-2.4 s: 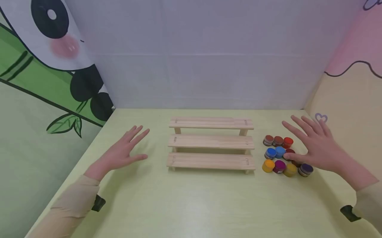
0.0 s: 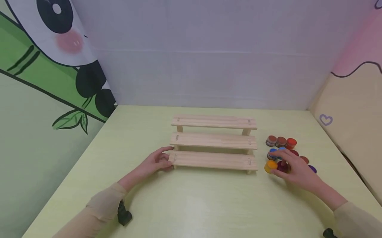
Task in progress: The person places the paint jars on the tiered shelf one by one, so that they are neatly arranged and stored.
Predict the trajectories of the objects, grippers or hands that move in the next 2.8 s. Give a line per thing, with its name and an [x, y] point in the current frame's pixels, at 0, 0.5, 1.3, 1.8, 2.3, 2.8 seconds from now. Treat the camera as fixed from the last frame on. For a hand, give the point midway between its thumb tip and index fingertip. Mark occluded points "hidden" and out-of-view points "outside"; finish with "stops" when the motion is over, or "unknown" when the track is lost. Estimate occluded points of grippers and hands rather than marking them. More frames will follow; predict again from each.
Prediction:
orange paint jar: [271, 167] [271, 167] [272, 170] [270, 179] [271, 168] [275, 144]
left hand: [168, 154] [172, 152] [167, 156] [163, 160] [163, 160] [168, 156]
right hand: [264, 163] [268, 158] [265, 168] [264, 175] [265, 166] [268, 144]

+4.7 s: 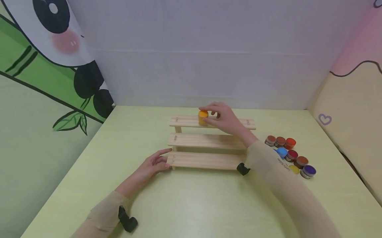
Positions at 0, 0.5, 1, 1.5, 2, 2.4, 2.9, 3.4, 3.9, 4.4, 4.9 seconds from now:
orange paint jar: [204, 118] [191, 118] [186, 113] [186, 111] [185, 113] stops
left hand: [165, 156] [163, 158] [170, 152] [174, 148] [172, 150] [168, 155] [167, 155] [170, 153] stops
right hand: [196, 115] [184, 117] [182, 110] [183, 108] [182, 110] [178, 115] [179, 115] [181, 112] [188, 106] [203, 106] [222, 111]

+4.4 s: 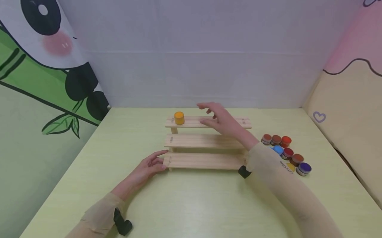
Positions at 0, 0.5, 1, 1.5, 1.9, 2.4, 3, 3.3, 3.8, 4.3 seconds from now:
magenta paint jar: [271, 177] [271, 177] [271, 177] [271, 177] [271, 177] [271, 177] [272, 178] [272, 179] [270, 176] [269, 167]
right hand: [193, 114] [212, 120] [238, 136] [257, 148] [264, 160] [268, 169] [268, 172] [267, 173] [266, 169] [265, 160]

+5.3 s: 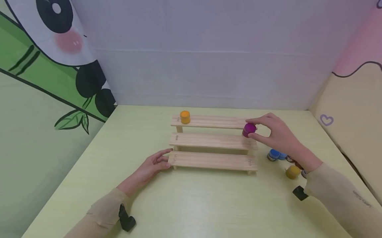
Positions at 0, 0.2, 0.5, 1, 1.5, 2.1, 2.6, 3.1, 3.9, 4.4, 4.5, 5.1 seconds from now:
magenta paint jar: [249, 130] [244, 127] [235, 122] [222, 118] [214, 116] [205, 114] stops
right hand: [243, 129] [238, 126] [229, 120] [217, 118] [208, 114] [199, 112] stops

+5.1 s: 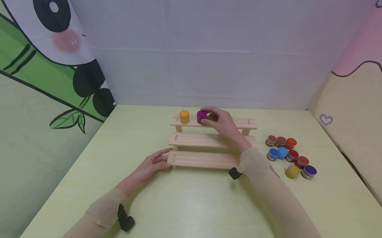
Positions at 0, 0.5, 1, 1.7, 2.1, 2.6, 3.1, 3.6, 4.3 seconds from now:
right hand: [196, 116] [198, 114] [208, 117] [243, 120] [257, 127] [263, 135] [264, 142] [264, 153] [272, 165]

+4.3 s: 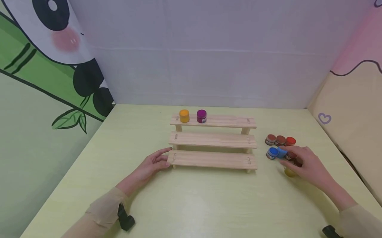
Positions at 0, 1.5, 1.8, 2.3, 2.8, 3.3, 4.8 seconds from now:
mustard yellow paint jar: [289, 172] [292, 171] [290, 167] [283, 148] [260, 143] [244, 126] [225, 112]
right hand: [273, 157] [285, 169] [283, 165] [276, 147] [258, 137] [240, 122] [217, 110]

